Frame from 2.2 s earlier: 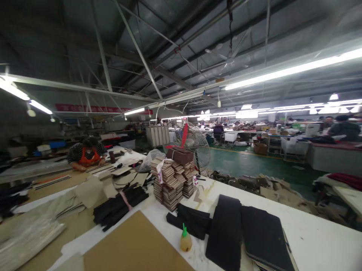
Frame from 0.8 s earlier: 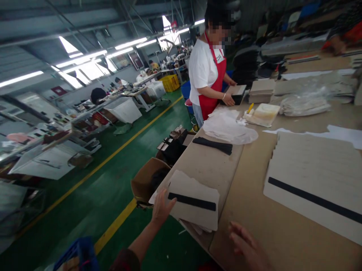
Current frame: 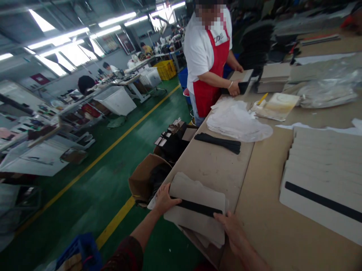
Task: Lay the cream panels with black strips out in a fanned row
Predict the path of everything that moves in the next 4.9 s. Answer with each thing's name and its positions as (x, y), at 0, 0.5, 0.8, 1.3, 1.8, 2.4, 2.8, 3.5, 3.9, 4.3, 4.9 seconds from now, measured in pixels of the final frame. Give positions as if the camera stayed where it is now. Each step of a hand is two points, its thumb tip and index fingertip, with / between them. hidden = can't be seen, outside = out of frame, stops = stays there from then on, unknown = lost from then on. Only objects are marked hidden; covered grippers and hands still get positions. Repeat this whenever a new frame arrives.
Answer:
stack of cream panels with black strips: (196, 210) (215, 193) (232, 185) (231, 182) stops
cream panel with black strip: (196, 207) (214, 191) (230, 180) (230, 180) (229, 182) (259, 194) (332, 217) (336, 214) (336, 214) (336, 214) hidden
cream panel with black strip: hidden hidden hidden hidden hidden (224, 179) (224, 179) (224, 179) (227, 180) (228, 176) (335, 220)
left hand: (179, 199)/(170, 183) (193, 188)/(185, 175) (205, 178)/(201, 169) (204, 180)/(201, 171) (204, 180)/(200, 170) (203, 178)/(200, 170) (204, 177)/(200, 169) (201, 177)/(198, 169) (202, 179)/(200, 171) stops
right hand: (217, 212)/(216, 210) (234, 197)/(234, 193) (257, 193)/(262, 185) (258, 176)/(260, 173) (261, 184)/(263, 178) (292, 203)/(286, 197) outside (278, 198)/(280, 186) (259, 186)/(262, 180) (257, 182)/(257, 179) outside

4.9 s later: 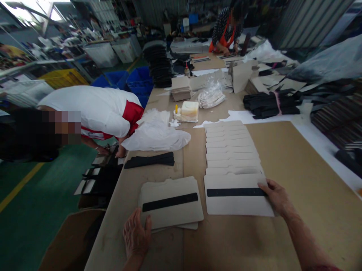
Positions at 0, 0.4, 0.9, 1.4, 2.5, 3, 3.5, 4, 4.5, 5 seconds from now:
cream panel with black strip: (170, 202) (170, 202) (172, 203) (183, 208) (245, 198) (245, 198) (245, 198) hidden hidden hidden
cream panel with black strip: hidden hidden hidden hidden (171, 202) (183, 206) (198, 211) (217, 218) (236, 209) (240, 213)
left hand: (147, 217)/(140, 209) (147, 217)/(140, 209) (147, 218)/(141, 209) (146, 218)/(141, 209) (147, 220)/(141, 211) (153, 221)/(144, 211) (149, 220)/(144, 211) (146, 216)/(141, 209) (146, 216)/(142, 208) (146, 219)/(142, 209)
right hand: (259, 183)/(258, 182) (245, 185)/(249, 177) (193, 189)/(195, 183) (204, 196)/(203, 192) (193, 190)/(195, 181) unknown

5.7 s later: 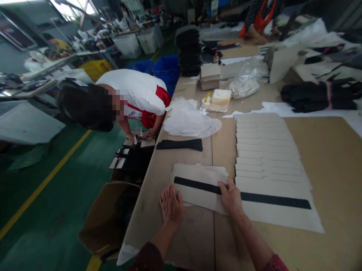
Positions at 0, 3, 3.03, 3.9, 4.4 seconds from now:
cream panel with black strip: hidden (199, 183) (199, 183) (198, 188) (274, 243)

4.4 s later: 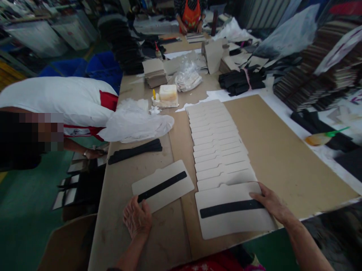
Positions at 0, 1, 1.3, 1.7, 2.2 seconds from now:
cream panel with black strip: (162, 187) (134, 192) (135, 193) (218, 227) (237, 222)
right hand: (251, 193)/(247, 187) (179, 174)/(183, 165) (178, 178)/(177, 172) (237, 206)/(233, 194) (254, 204)/(252, 193)

